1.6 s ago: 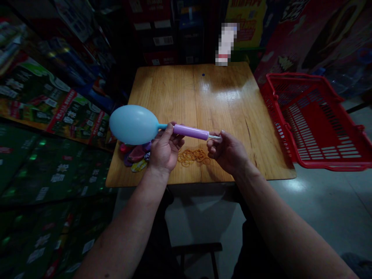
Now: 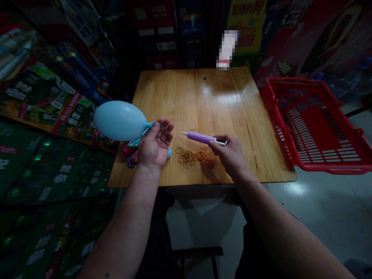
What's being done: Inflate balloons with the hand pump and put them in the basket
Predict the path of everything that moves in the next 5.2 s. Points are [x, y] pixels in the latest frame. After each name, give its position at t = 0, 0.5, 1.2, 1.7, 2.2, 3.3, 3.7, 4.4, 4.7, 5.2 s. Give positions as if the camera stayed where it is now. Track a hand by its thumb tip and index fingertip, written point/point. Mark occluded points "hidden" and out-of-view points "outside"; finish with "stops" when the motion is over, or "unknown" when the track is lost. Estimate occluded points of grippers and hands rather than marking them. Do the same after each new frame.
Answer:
light blue balloon: [120, 121] [133, 121] [136, 124] [91, 199] [93, 204] outside outside outside outside outside
purple hand pump: [201, 138] [192, 139] [190, 141] [187, 138] [174, 154] [174, 163] stops
left hand: [158, 121]/[161, 121] [167, 125]/[170, 125] [174, 137]/[178, 134] [141, 205]/[151, 201] [128, 224]/[140, 216] outside outside outside outside outside
right hand: [210, 141]/[214, 139] [199, 145]/[202, 140] [196, 144]/[194, 147] [197, 144]/[202, 139] [173, 166]/[181, 164] outside outside outside outside [210, 182]/[210, 177]

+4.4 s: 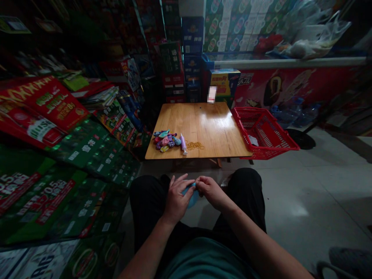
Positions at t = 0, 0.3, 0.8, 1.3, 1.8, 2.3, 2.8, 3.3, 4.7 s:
light blue balloon: [191, 197] [187, 196] [181, 191] [182, 184] [191, 193] [191, 200] [191, 189] [190, 195] [188, 193]
orange rubber band: hidden hidden hidden [195, 151] [193, 169] [193, 173] [189, 172] hidden hidden
left hand: [195, 189]/[196, 182] [190, 183]/[193, 182] [182, 176]/[184, 177] [180, 168]/[181, 168] [190, 175]/[191, 172] [192, 178]/[189, 175] [188, 171]/[186, 167] [193, 181]/[194, 178] [186, 175]/[184, 172]
right hand: [195, 183]/[197, 187] [192, 180]/[192, 185] [201, 147]/[201, 148] [194, 149]/[196, 155] [193, 167]/[195, 172] [196, 167]/[197, 174] [191, 176]/[192, 177] [194, 178]/[198, 179] [189, 178]/[192, 180]

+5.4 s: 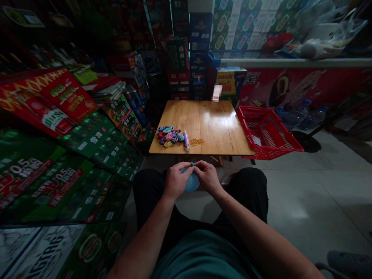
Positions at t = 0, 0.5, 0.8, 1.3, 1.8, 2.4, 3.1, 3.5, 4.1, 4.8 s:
light blue balloon: [192, 181] [191, 177] [193, 180] [187, 185] [191, 182] [191, 178] [192, 179] [192, 180] [197, 188] [192, 189]
left hand: [193, 167]/[193, 165] [191, 163]/[190, 162] [192, 163]/[191, 162] [197, 170]/[195, 167] [192, 163]/[191, 163] [195, 161]/[196, 160] [196, 168]/[201, 166] [197, 167]/[199, 166] [196, 172]/[197, 169] [197, 168]/[195, 168]
right hand: [193, 167]/[192, 169] [199, 163]/[200, 162] [199, 159]/[201, 159] [193, 164]/[195, 162] [196, 163]/[196, 164] [195, 165]/[196, 165] [200, 166]/[202, 164] unknown

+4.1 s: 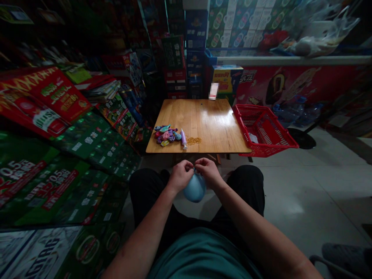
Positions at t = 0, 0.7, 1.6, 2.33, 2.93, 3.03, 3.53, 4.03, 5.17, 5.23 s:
light blue balloon: [195, 187] [190, 187] [207, 150] [256, 130] [258, 145] stops
light blue balloon: [178, 136] [178, 136] [178, 136] [178, 136] [178, 136] [178, 136] [178, 136] [178, 137] [191, 129] [191, 129]
left hand: [193, 170]/[194, 168] [193, 167]/[192, 166] [215, 141]/[208, 139] [262, 123]/[258, 118] [255, 124]/[253, 120] [250, 126]/[249, 122] [204, 122]/[204, 120] [179, 132]/[180, 131] [191, 120]/[191, 122] [191, 119]/[191, 122]
right hand: [195, 167]/[196, 164] [194, 170]/[192, 169] [230, 139]/[228, 141] [275, 125]/[276, 125] [276, 126]/[278, 126] [273, 124]/[275, 125] [238, 119]/[239, 119] [213, 121]/[213, 121] [196, 123]/[197, 124] [196, 123]/[197, 124]

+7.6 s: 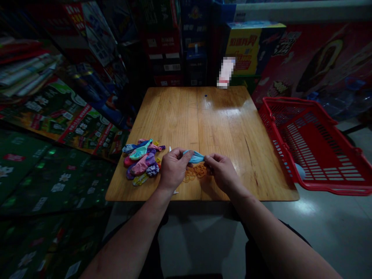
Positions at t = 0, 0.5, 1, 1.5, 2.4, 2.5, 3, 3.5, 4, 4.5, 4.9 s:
light blue balloon: [195, 157] [193, 157] [193, 157] [189, 152] [194, 156] stops
left hand: [192, 150]/[191, 155] [189, 149]/[189, 155] [188, 149]/[188, 155] [180, 145]/[180, 150] [191, 150]/[190, 155] [191, 150]/[191, 155] [191, 151]/[190, 154] [186, 148]/[185, 152] [190, 150]/[189, 154] [187, 147]/[188, 154] [195, 155]/[197, 161]
right hand: [205, 156]/[208, 163] [213, 153]/[211, 155] [207, 159]/[210, 162] [213, 156]/[214, 156] [207, 157]/[207, 158] [204, 160]/[206, 160] [204, 158]/[205, 162] [205, 158]/[205, 160] [208, 159]/[209, 166] [204, 157]/[208, 164] [193, 159]/[194, 160]

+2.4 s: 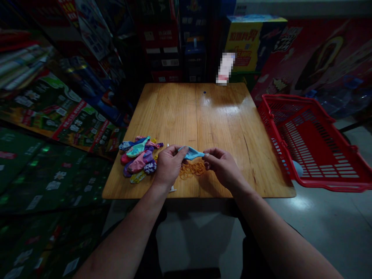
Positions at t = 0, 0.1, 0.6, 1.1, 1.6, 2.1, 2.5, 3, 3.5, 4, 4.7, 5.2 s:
purple hand pump: [172, 171] [172, 171] [172, 171] [172, 171] [172, 171] [172, 171] [172, 171] [161, 165] [178, 143] [184, 155] [188, 154] [188, 151]
light blue balloon: [192, 153] [191, 154] [191, 154] [188, 152] [191, 153] [191, 153] [189, 153] [152, 137] [151, 135] [155, 135] [162, 134] [163, 135]
left hand: [189, 147]/[189, 152] [189, 147]/[189, 152] [189, 148]/[188, 151] [184, 145]/[183, 149] [188, 147]/[187, 151] [185, 144]/[186, 151] [193, 152]/[196, 158] [157, 137]/[155, 137] [156, 138]/[151, 136] [162, 137]/[158, 136] [171, 138]/[167, 137] [171, 138]/[168, 137]
right hand: [205, 154]/[205, 155] [203, 157]/[204, 157] [202, 155]/[204, 159] [204, 155]/[204, 157] [207, 156]/[207, 163] [202, 154]/[206, 161] [192, 156]/[192, 157] [159, 191]/[166, 180] [188, 164]/[187, 162] [205, 172]/[198, 171] [207, 170]/[200, 170] [200, 161]/[201, 171]

